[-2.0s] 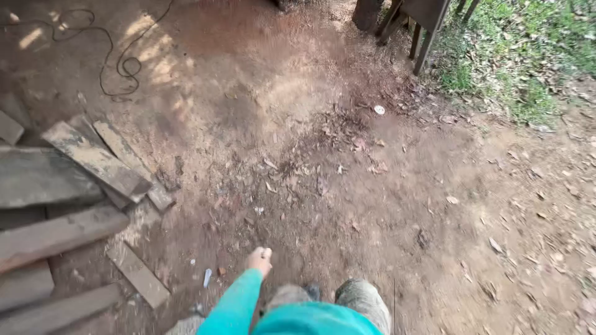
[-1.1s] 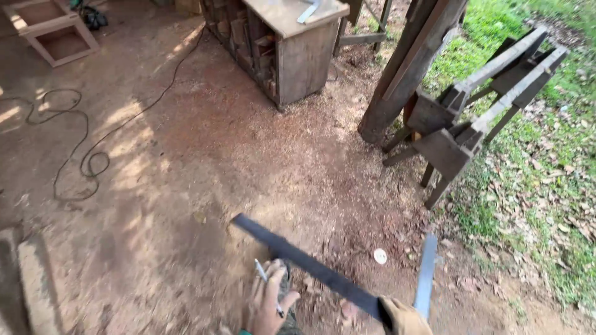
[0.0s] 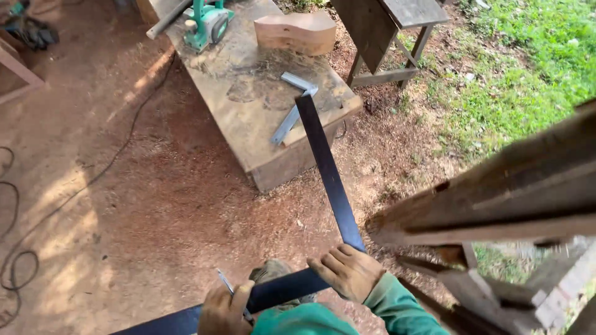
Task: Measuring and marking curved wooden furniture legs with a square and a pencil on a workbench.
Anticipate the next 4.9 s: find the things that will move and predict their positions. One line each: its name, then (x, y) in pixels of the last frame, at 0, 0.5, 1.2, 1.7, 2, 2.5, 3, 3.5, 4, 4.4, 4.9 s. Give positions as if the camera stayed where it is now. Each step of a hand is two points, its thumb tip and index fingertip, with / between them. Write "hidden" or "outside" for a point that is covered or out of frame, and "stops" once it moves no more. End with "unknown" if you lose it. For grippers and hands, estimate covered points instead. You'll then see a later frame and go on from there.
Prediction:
large black framing square: (289, 287) (289, 66) (365, 3) outside outside outside outside outside outside outside outside
silver marking pencil: (229, 287) (240, 79) outside (359, 15) outside (378, 31) (374, 27) (367, 9) stops
left hand: (261, 304)/(248, 282) (259, 90)/(258, 73) outside (369, 6)/(366, 7) outside (359, 31)/(354, 40) (360, 30)/(360, 36) (355, 11)/(355, 14) stops
right hand: (322, 273)/(311, 255) (316, 47)/(308, 35) (374, 8)/(364, 0) outside outside outside outside/(255, 4) (246, 8)/(251, 15) (244, 17)/(250, 24) (253, 8)/(253, 16) (256, 11)/(253, 18)

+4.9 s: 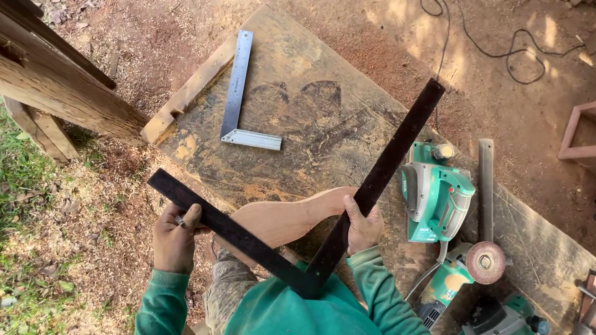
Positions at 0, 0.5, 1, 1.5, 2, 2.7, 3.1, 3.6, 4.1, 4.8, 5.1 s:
silver marking pencil: (179, 221) (152, 248) (300, 183) (300, 185) (255, 200) (174, 227) (183, 220) (189, 218) (186, 218) (179, 219) (176, 221)
left hand: (195, 210)/(198, 209) (235, 230)/(215, 221) (307, 230)/(311, 192) (306, 230)/(312, 193) (311, 215)/(314, 195) (186, 211)/(181, 205) (196, 207)/(191, 201) (199, 209)/(197, 203) (200, 208)/(199, 202) (192, 204)/(186, 197) (188, 205)/(182, 200)
right hand: (350, 202)/(354, 200) (346, 202)/(350, 202) (340, 196)/(348, 204) (338, 198)/(348, 206) (343, 197)/(359, 209) (354, 201)/(358, 203) (356, 196)/(364, 198) (361, 202)/(363, 201) (360, 203)/(362, 199) (353, 199)/(361, 202) (350, 202)/(359, 206)

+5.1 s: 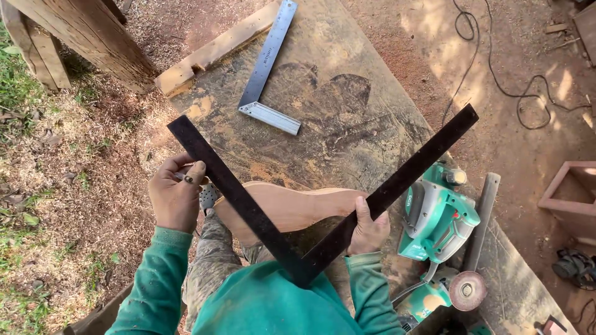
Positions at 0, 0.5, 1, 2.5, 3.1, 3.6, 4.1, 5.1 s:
silver marking pencil: (183, 177) (287, 179) (296, 182) (170, 207) (206, 197) (206, 196) (243, 189) (317, 176)
left hand: (200, 163)/(193, 156) (298, 232)/(302, 185) (292, 226)/(304, 189) (195, 195)/(186, 184) (222, 188)/(224, 190) (222, 186)/(224, 191) (154, 212)/(137, 183) (314, 216)/(316, 197)

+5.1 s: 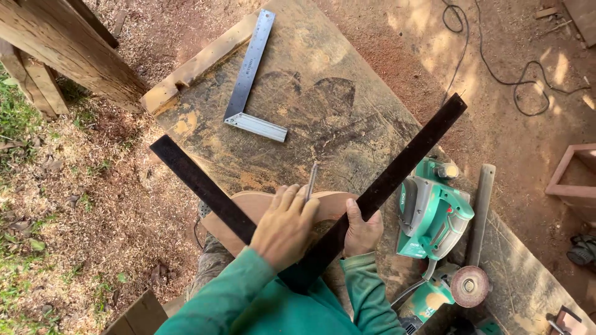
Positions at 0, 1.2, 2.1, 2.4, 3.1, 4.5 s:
large black framing square: (333, 240) (342, 241) (339, 242) (341, 246) (339, 242) (378, 154)
silver marking pencil: (311, 181) (207, 284) (220, 297) (211, 279) (208, 287) (201, 264)
left hand: (312, 223)/(312, 203) (217, 264)/(207, 246) (231, 277)/(228, 265) (219, 263)/(209, 243) (220, 269)/(213, 252) (226, 247)/(226, 247)
right hand: (351, 200)/(357, 203) (361, 203)/(365, 202) (359, 203)/(360, 197) (360, 206)/(362, 201) (359, 202)/(362, 199) (426, 115)/(408, 116)

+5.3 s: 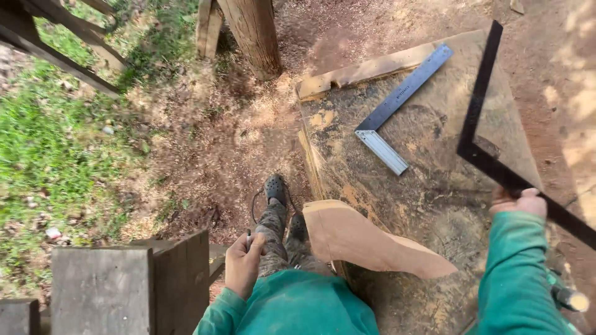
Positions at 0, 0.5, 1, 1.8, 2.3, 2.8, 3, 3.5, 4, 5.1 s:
large black framing square: (501, 174) (487, 168) stops
small silver try square: (385, 110) (385, 110) (421, 107) (446, 276) (447, 274) (446, 272) (443, 270) (435, 294) (425, 293) (425, 296)
silver marking pencil: (250, 240) (268, 206) (256, 200) (259, 177) (259, 183) (284, 190) (335, 204) (425, 222) (424, 231) (426, 228)
left hand: (259, 236)/(263, 248) (279, 207)/(281, 217) (268, 198)/(271, 202) (271, 173)/(275, 182) (271, 177)/(275, 189) (301, 181)/(299, 185) (346, 199)/(355, 192) (423, 231)/(403, 228) (433, 241)/(407, 238) (432, 238)/(404, 238)
right hand: (529, 184)/(520, 184) (415, 178)/(431, 159) (427, 164)/(435, 146) (425, 292)/(434, 278) (429, 286)/(436, 274) (429, 286)/(435, 272) (429, 283)/(435, 273) (431, 287)/(438, 274) (427, 288)/(435, 275) (425, 289)/(433, 276)

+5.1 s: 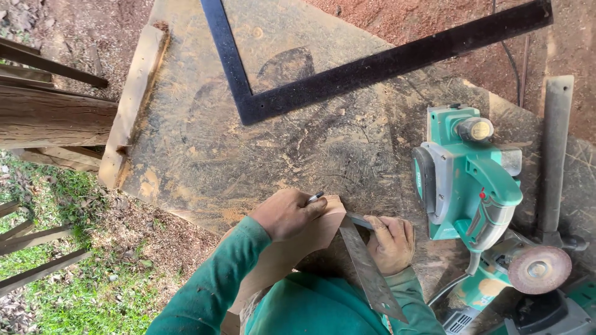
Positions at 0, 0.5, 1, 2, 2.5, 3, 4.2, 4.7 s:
small silver try square: (359, 256) (354, 258) (349, 263) (363, 235) (366, 217) (362, 224) (419, 218) hidden
silver marking pencil: (315, 197) (309, 197) (306, 199) (299, 201) (287, 203) (307, 195) (183, 315) (216, 312)
left hand: (322, 204)/(308, 221) (322, 202)/(303, 225) (323, 201)/(299, 227) (312, 209)/(292, 224) (297, 211)/(284, 228) (319, 205)/(298, 225) (190, 304)/(208, 311) (217, 306)/(229, 310)
right hand: (375, 228)/(367, 216) (382, 219)/(366, 214) (381, 218)/(367, 215) (373, 230)/(364, 222) (368, 216)/(367, 214) (373, 221)/(364, 217) (405, 232)/(395, 220) unknown

